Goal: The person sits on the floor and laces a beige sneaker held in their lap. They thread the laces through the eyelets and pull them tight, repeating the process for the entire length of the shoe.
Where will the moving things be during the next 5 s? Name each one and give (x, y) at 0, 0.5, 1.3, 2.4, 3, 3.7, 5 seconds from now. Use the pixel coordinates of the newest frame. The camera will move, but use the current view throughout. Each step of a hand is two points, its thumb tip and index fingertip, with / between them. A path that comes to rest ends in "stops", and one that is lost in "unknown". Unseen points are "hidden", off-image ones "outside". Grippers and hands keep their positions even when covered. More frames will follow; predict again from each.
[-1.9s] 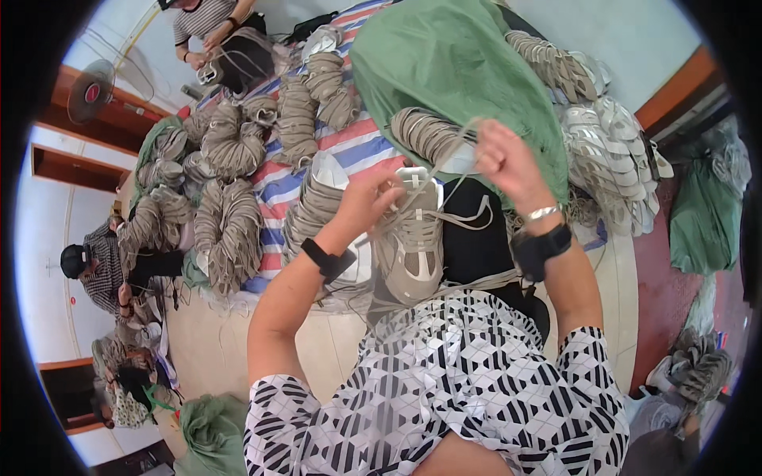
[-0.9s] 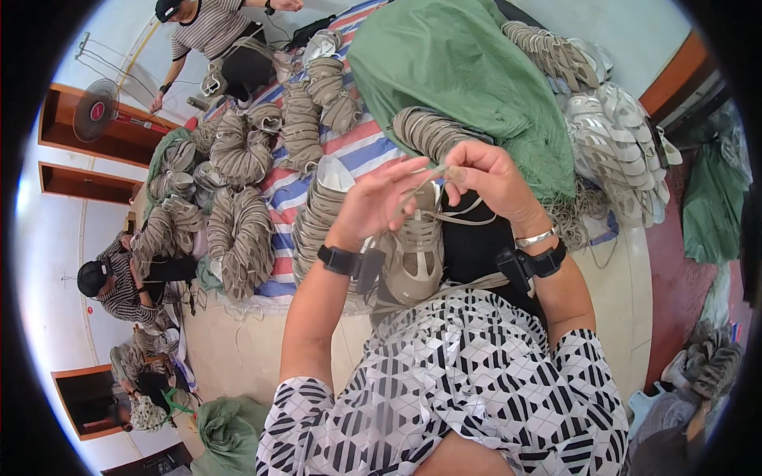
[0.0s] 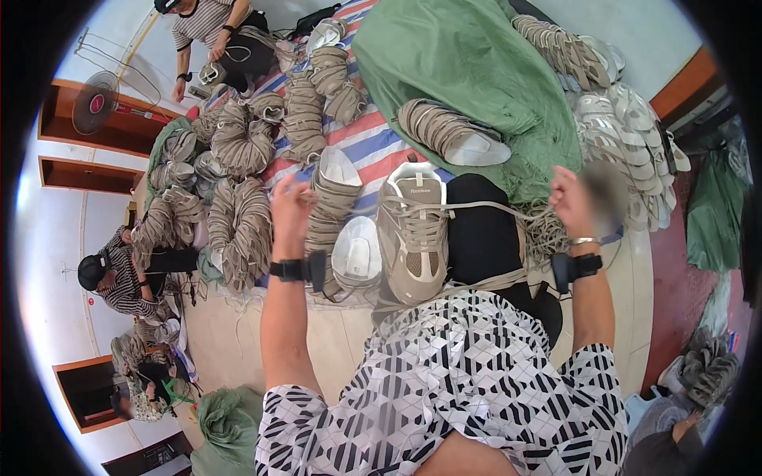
left hand: (299, 188)/(301, 184) (393, 217)/(399, 210) (405, 199)/(397, 197) (355, 190)/(345, 191) (349, 211)/(347, 225) (298, 224)/(295, 217) (401, 200)/(400, 191)
right hand: (559, 169)/(556, 167) (462, 184)/(457, 185) (455, 196)/(460, 200) (453, 212)/(456, 212) (517, 210)/(512, 220) (453, 206)/(454, 206) (455, 202)/(451, 199)

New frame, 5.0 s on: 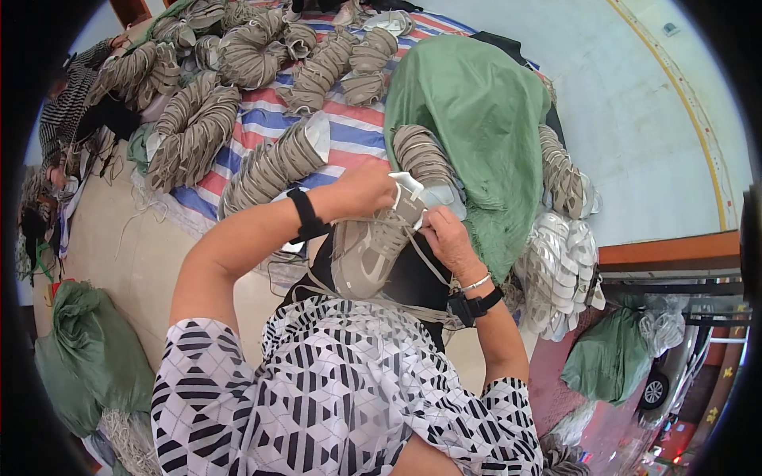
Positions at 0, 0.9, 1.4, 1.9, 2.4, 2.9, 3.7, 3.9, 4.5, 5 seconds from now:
beige shoelace: (395, 232) (402, 224) (403, 219) (403, 222) (397, 227) (392, 226) (385, 220) (390, 226) (395, 225) (385, 226)
left hand: (387, 201)/(391, 194) (410, 176)/(403, 189) (407, 177)/(411, 182) (392, 150)/(403, 169) (323, 127)/(336, 137) (376, 210)/(373, 200) (291, 99)/(300, 89) (335, 136)/(341, 133) (378, 191)/(376, 198) (375, 200)/(370, 207)
right hand: (426, 231)/(426, 226) (439, 180)/(432, 187) (495, 176)/(481, 190) (568, 211)/(559, 221) (456, 213)/(450, 215) (422, 229)/(423, 230) (418, 222)/(414, 212) (415, 222)/(415, 219) (473, 164)/(473, 166) (394, 207)/(392, 203)

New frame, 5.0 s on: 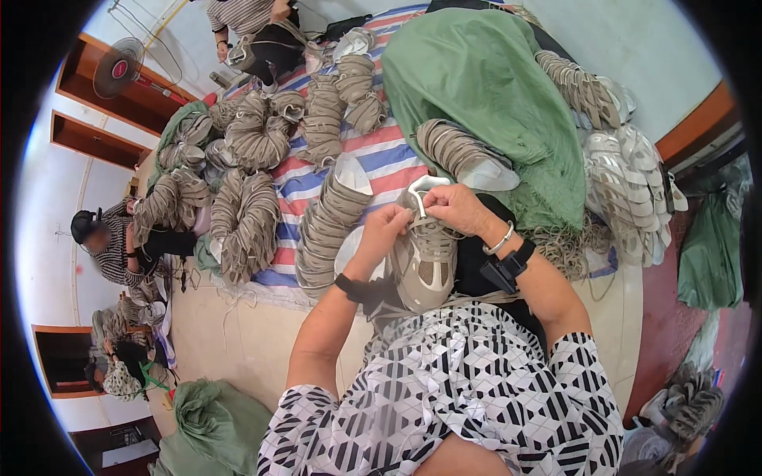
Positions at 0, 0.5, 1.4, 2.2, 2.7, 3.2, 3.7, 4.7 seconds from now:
beige sneaker upper: (425, 248) (425, 250) (426, 244) (418, 247) (399, 244) (357, 255) (366, 252) hidden
beige shoelace: (430, 233) (430, 234) (439, 229) (423, 229) (394, 232) (376, 233) (363, 239) hidden
beige sneaker upper: hidden hidden hidden hidden hidden (410, 252) (516, 207) (427, 249)
left hand: (410, 215)/(410, 223) (417, 210)/(410, 214) (404, 208)/(410, 219) (383, 219)/(386, 214) (358, 200)/(370, 192) (319, 221)/(332, 209) (315, 228)/(329, 217) (436, 228)/(409, 185)
right hand: (428, 213)/(427, 210) (431, 217)/(422, 210) (494, 190)/(499, 189) (448, 227)/(456, 233) (451, 228)/(441, 218) (434, 196)/(428, 190) (491, 159)/(474, 153) (450, 206)/(456, 203)

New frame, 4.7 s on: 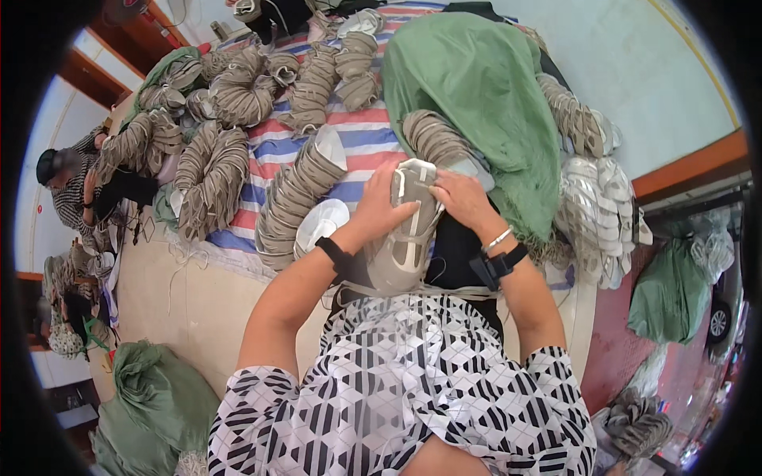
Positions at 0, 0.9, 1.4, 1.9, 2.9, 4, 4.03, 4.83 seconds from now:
beige shoelace: hidden hidden hidden (436, 294) (439, 258) (418, 243) stops
left hand: (415, 209)/(396, 162) (419, 258)/(395, 200) (413, 249)/(405, 208) (417, 302)/(419, 297) (417, 279)/(421, 275) (405, 234)/(390, 226) stops
right hand: (432, 191)/(437, 190) (413, 200)/(415, 189) (435, 244)/(434, 230) (456, 297)/(471, 297) (466, 229)/(464, 235) (425, 236)/(428, 236) stops

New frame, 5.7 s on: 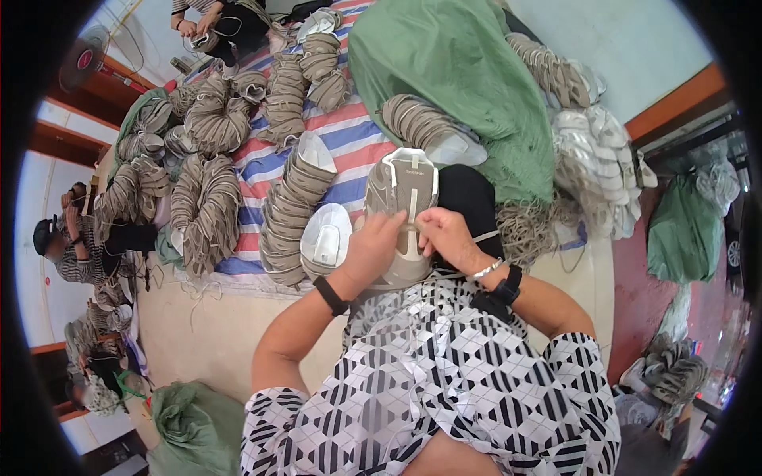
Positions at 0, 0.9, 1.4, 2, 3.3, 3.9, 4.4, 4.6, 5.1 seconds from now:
beige shoelace: (413, 227) (421, 228) (408, 226) (408, 231) (430, 236) (430, 235) (420, 224) (420, 221) (408, 229)
left hand: (393, 234)/(401, 217) (413, 229)/(392, 237) (175, 256)/(166, 246) (124, 352)/(120, 349) (425, 222)/(418, 223) (422, 222)/(419, 220) (418, 229)/(413, 223) (414, 229)/(411, 222) (407, 210)/(406, 214)
right hand: (418, 228)/(416, 228) (447, 221)/(437, 227) (590, 219)/(586, 214) (640, 296)/(645, 292) (442, 238)/(437, 235) (436, 231)/(435, 236) (425, 228)/(427, 221) (425, 228)/(427, 217) (422, 232)/(423, 225)

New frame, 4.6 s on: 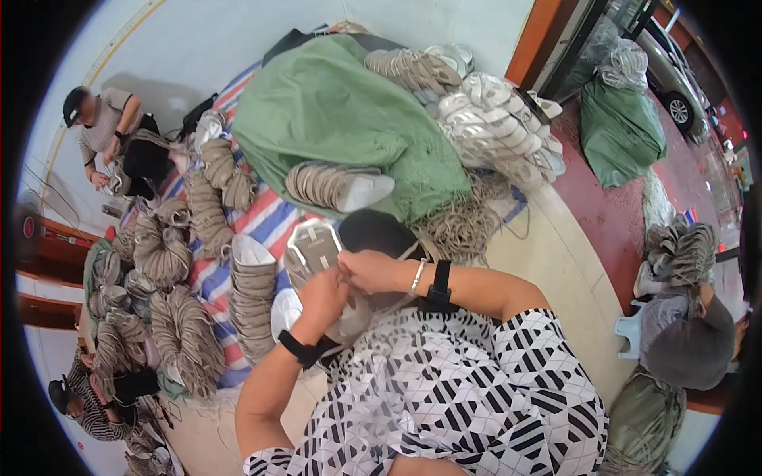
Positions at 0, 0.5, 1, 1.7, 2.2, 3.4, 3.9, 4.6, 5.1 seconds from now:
beige sneaker upper: (326, 276) (321, 282) (319, 290) (325, 284) (326, 282) (331, 281) (328, 281) (338, 280) (329, 278)
beige shoelace: (344, 275) (340, 286) (342, 293) (333, 282) (360, 271) (337, 282) (332, 282) (348, 280) (357, 257)
left hand: (343, 284)/(339, 279) (331, 271)/(333, 274) (336, 286)/(329, 291) (312, 242)/(311, 250) (304, 279)/(302, 269) (329, 289)/(334, 299) (330, 290)/(330, 294) (333, 286)/(323, 280) (328, 267)/(322, 264)
right hand: (351, 279)/(347, 269) (353, 282)/(351, 276) (347, 286)/(349, 282) (339, 271)/(341, 269) (479, 159)/(479, 163) (328, 262)/(334, 274) (327, 272)/(340, 282) (341, 273)/(337, 270) (319, 184)/(321, 180)

